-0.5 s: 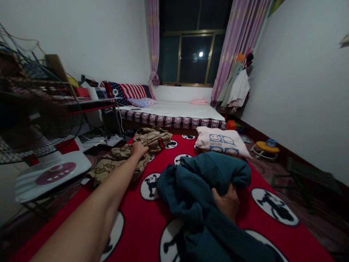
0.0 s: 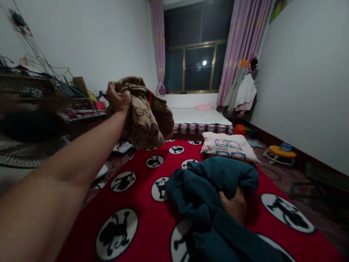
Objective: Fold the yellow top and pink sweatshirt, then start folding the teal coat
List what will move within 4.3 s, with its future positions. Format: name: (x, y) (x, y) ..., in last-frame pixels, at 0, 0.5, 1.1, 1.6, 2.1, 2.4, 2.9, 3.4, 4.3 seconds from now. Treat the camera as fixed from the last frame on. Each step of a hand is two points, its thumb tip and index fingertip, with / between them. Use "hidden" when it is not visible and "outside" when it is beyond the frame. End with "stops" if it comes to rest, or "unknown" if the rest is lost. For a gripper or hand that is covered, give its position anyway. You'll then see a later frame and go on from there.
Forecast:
teal coat: (206, 196) (207, 197) (215, 209) (224, 231) (205, 218) (205, 220) (209, 227) (206, 234) (216, 230)
right hand: (222, 189)/(229, 183) (222, 189)/(230, 183) (223, 189)/(233, 180) (245, 209)/(242, 203) (224, 188)/(224, 175) (227, 190)/(229, 184) (281, 188)/(283, 187) (254, 213)/(253, 197) outside/(307, 242)

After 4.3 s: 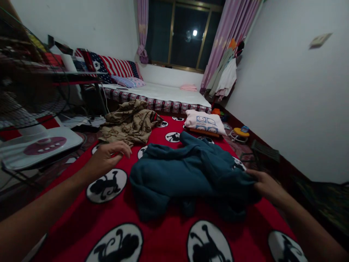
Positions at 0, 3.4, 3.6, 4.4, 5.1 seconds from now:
teal coat: (191, 177) (187, 178) (180, 180) (176, 183) (180, 175)
left hand: (128, 153)/(130, 156) (169, 132)/(168, 131) (148, 119)/(145, 115) (140, 162)/(147, 156) (175, 153)/(174, 147)
right hand: (250, 182)/(243, 174) (213, 126)/(214, 122) unknown

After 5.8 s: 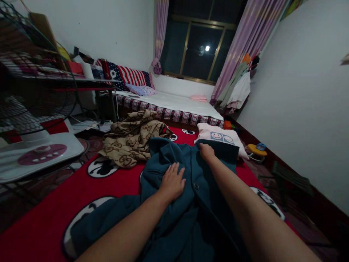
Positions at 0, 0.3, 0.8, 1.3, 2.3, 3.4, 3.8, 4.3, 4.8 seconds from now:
teal coat: (188, 200) (189, 204) (184, 203) (190, 211) (194, 216) (190, 218) (188, 209) (189, 197) (190, 198)
left hand: (185, 179)/(184, 168) (185, 179)/(184, 168) (181, 169)/(186, 168) (167, 160)/(164, 158) (194, 193)/(194, 193) (185, 186)/(191, 179) (191, 165)/(191, 165) (196, 151)/(193, 143) (199, 136)/(197, 134)
right hand: (202, 149)/(199, 146) (191, 147)/(189, 146) (186, 139)/(187, 138) (222, 179)/(226, 175) (200, 172)/(198, 165) (198, 186)/(197, 184) (207, 187)/(204, 189) (195, 193)/(195, 188) (197, 194)/(195, 190)

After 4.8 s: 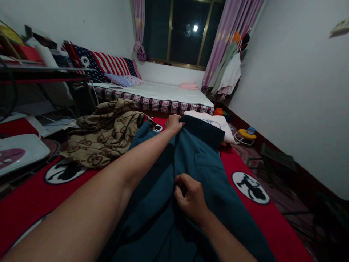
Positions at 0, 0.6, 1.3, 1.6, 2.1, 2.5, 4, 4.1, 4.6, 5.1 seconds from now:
teal coat: (172, 193) (175, 199) (176, 214) (170, 233) (166, 257) (167, 260) (167, 261) (168, 257) (165, 242) (162, 254)
left hand: (183, 125)/(181, 123) (191, 173)/(191, 156) (176, 162)/(175, 150) (159, 187)/(167, 172) outside/(143, 235) outside outside outside (101, 240)/(110, 251) outside
right hand: (178, 188)/(175, 185) (189, 174)/(187, 167) (212, 173)/(214, 162) (227, 199)/(221, 185) outside/(220, 237) outside outside/(252, 251) outside/(234, 236) (233, 232)/(225, 231) outside/(225, 261)

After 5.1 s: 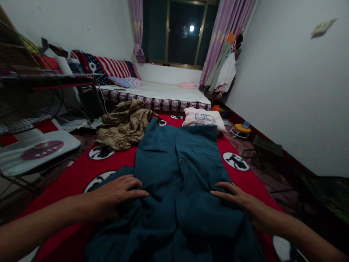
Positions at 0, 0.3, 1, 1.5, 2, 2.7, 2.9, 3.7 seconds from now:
teal coat: (176, 189) (176, 187) (178, 164) (180, 150) (182, 146) (176, 158) (178, 158) (176, 179)
left hand: (116, 207)/(148, 195) (136, 194)/(147, 199) unknown
right hand: (230, 213)/(213, 192) (213, 197)/(210, 198) unknown

